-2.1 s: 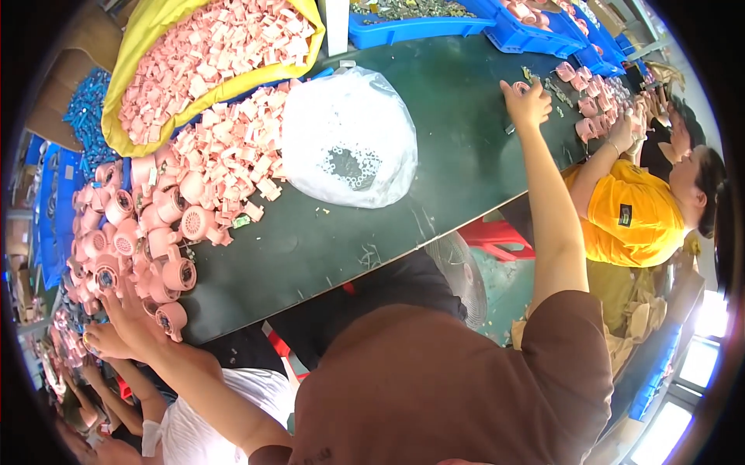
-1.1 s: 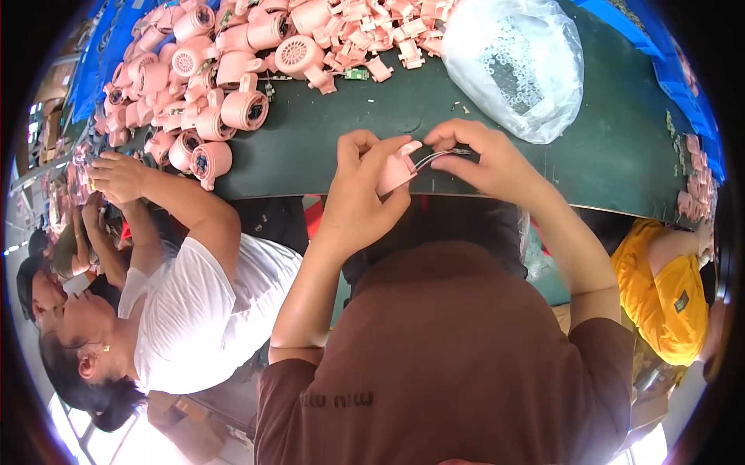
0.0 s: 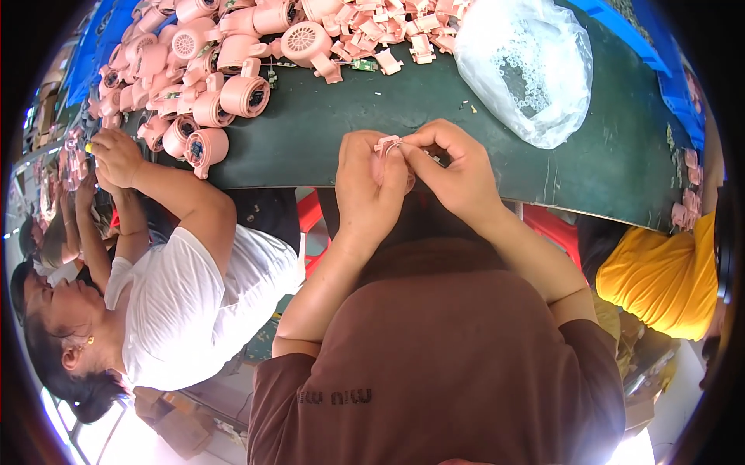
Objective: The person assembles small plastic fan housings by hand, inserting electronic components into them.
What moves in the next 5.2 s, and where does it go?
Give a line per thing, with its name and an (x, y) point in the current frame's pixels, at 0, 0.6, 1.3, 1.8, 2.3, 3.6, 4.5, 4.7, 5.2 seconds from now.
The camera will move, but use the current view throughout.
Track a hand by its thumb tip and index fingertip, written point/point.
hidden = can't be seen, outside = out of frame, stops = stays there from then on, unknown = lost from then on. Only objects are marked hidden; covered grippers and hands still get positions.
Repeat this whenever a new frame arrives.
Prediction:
pink fan housing with wired circuit board: (390, 166) (374, 169) (367, 159) (386, 152) (390, 154) (353, 153) (394, 163) stops
small pink plastic cover: hidden hidden (434, 118) (399, 137) (395, 141) (365, 136) hidden hidden hidden
left hand: (395, 152)/(388, 146) (379, 146)/(370, 146) (366, 137)/(361, 135) (386, 140)/(388, 120) (389, 151)/(395, 130) (369, 144)/(364, 128) (407, 162)/(392, 134) (410, 162)/(395, 135) (404, 176)/(394, 138)
right hand: (409, 151)/(408, 147) (398, 81)/(385, 62) (443, 129)/(431, 111) (405, 148)/(392, 128) (400, 161)/(401, 134) (532, 72)/(531, 67) (414, 151)/(407, 145) (417, 148)/(408, 145) (420, 143)/(406, 136)

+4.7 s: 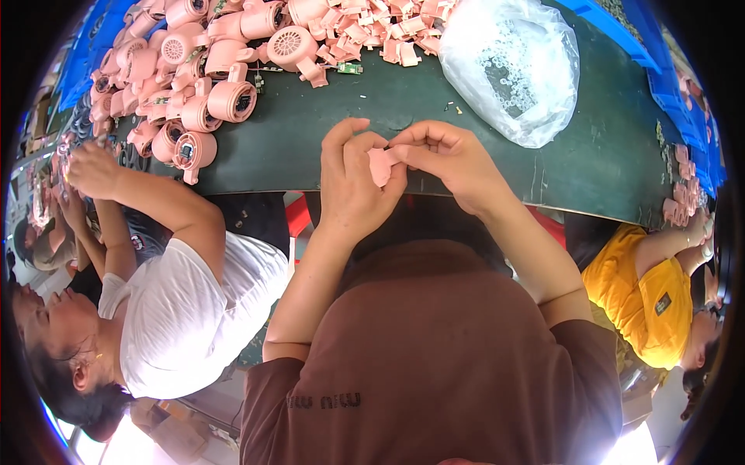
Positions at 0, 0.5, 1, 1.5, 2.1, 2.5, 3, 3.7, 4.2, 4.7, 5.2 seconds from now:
pink fan housing with wired circuit board: (381, 166) (377, 165) (140, 81) hidden hidden hidden hidden hidden hidden hidden hidden
pink fan housing with wired circuit board: (291, 46) (291, 46) (291, 46) (291, 46) (292, 47) (254, 47) (128, 42) hidden hidden hidden hidden
pink fan housing with wired circuit board: (307, 8) (307, 8) (307, 8) (307, 8) (307, 8) (307, 8) (307, 8) (312, 4) outside (110, 54) hidden
left hand: (395, 163)/(379, 136) (389, 176)/(378, 139) (146, 76)/(136, 90) (339, 120)/(330, 96) (317, 53)/(274, 37) (215, 52)/(252, 40) (104, 77)/(107, 71) (342, 11)/outside outside (93, 59)/(100, 53) (280, 23)/(243, 6)
right hand: (401, 148)/(392, 145) (404, 143)/(391, 136) (465, 129)/(450, 125) (470, 148)/(465, 140) (462, 149)/(460, 141) (460, 148)/(457, 142) (449, 149)/(445, 142) (457, 150)/(455, 143) stops

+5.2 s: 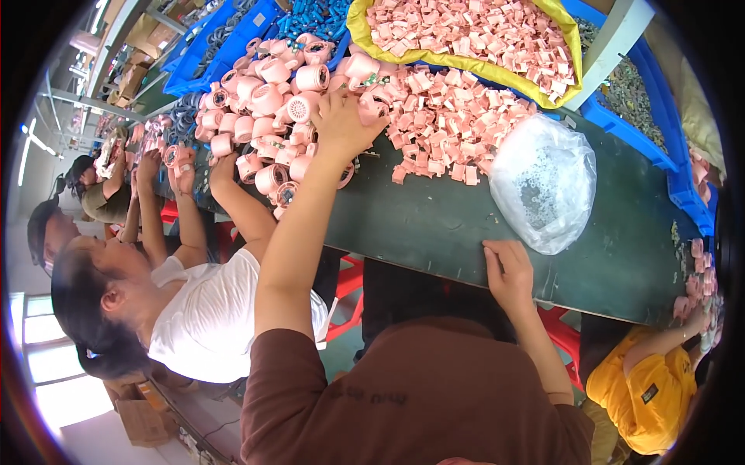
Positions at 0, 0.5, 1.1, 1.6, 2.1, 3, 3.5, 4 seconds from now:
pink fan housing with wired circuit board: (367, 110) (334, 83) (312, 73) hidden hidden hidden hidden hidden
heap of small pink plastic covers: (448, 122) (448, 122) (448, 122) (463, 120) (467, 126) (454, 128) (469, 133) (457, 139)
left hand: (379, 120)/(355, 94) (346, 88)/(319, 80) (330, 73)/(306, 57) (424, 89)/(413, 72) (448, 85)/(423, 73) (399, 152)/(374, 134) (453, 164)/(419, 128) (397, 134)/(392, 115)

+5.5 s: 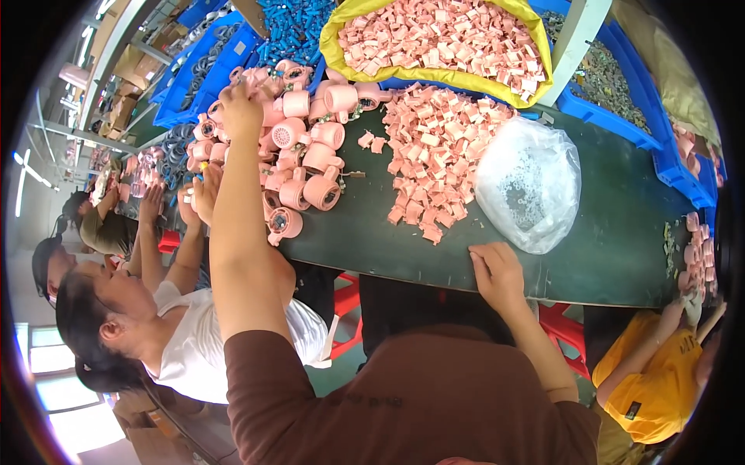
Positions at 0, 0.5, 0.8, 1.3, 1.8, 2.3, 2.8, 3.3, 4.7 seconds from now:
pink fan housing with wired circuit board: (368, 92) (368, 93) (372, 99) (353, 91) (336, 95) (374, 118) stops
pink fan housing with wired circuit board: hidden hidden hidden hidden hidden hidden (646, 237) (631, 245) (436, 271)
left hand: (261, 91)/(245, 75) (368, 107)/(365, 84) (379, 107)/(371, 82) (352, 101)/(339, 74) (365, 108)/(377, 91) (387, 171)/(379, 150) (408, 228)/(386, 201) (434, 246)/(436, 243) (445, 271)/(444, 254)
right hand: (477, 256)/(477, 252) (478, 256)/(477, 252) (479, 255)/(478, 250) (476, 256)/(476, 252) (477, 256)/(476, 252) (473, 259)/(474, 254) (591, 237)/(602, 228) (638, 243)/(638, 233) (469, 252)/(468, 255)

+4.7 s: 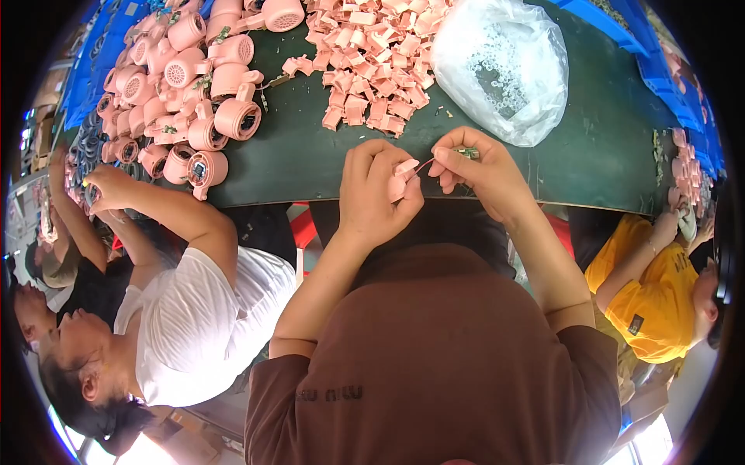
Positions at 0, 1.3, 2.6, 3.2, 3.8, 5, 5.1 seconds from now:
pink fan housing with wired circuit board: (399, 183) (375, 186) (389, 171) (390, 178) (376, 186) (403, 188) (399, 188)
small pink plastic cover: hidden (376, 121) (397, 159) (394, 164) (364, 145) hidden hidden
left hand: (410, 178)/(404, 156) (376, 165)/(373, 158) (390, 168)/(393, 150) (402, 174)/(395, 152) (360, 149)/(374, 141) (418, 181)/(410, 167) (416, 180)/(408, 168)
right hand: (439, 151)/(436, 154) (393, 129)/(387, 113) (400, 173)/(392, 153) (409, 178)/(402, 159) (503, 86)/(501, 78) (420, 171)/(416, 164) (421, 169)/(414, 163)

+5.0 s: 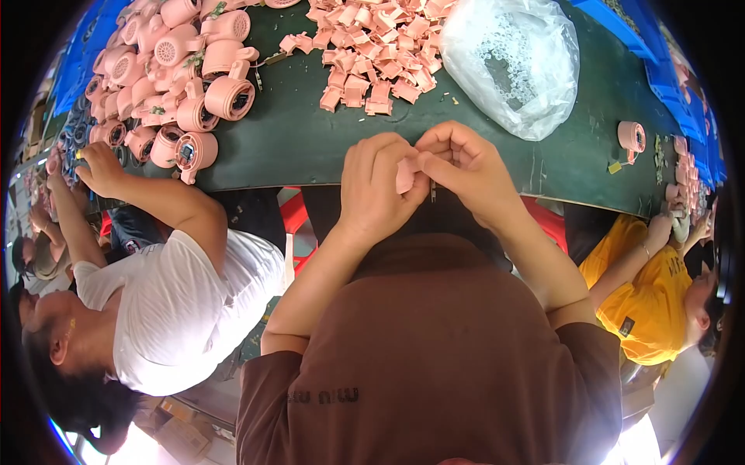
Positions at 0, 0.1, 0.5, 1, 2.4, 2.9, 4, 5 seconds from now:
pink fan housing with wired circuit board: (405, 176) (401, 175) (389, 171) (387, 177) (119, 56) hidden hidden hidden
pink fan housing with wired circuit board: (631, 136) (631, 136) (631, 136) (631, 136) (621, 126) (565, 122) (388, 161) (365, 175)
small pink plastic cover: hidden hidden (407, 152) (388, 132) hidden hidden hidden hidden
left hand: (418, 168)/(411, 153) (416, 166)/(410, 154) (412, 158)/(402, 149) (372, 135)/(372, 136) (148, 32)/(111, 41) (380, 128)/(377, 86) (400, 159)/(397, 139) (374, 151)/(372, 145)
right hand: (422, 158)/(418, 150) (423, 156)/(416, 149) (420, 152)/(411, 143) (414, 150)/(411, 138) (611, 120)/(637, 118) (543, 140)/(582, 93) (427, 154)/(428, 147) (335, 48)/(312, 38)

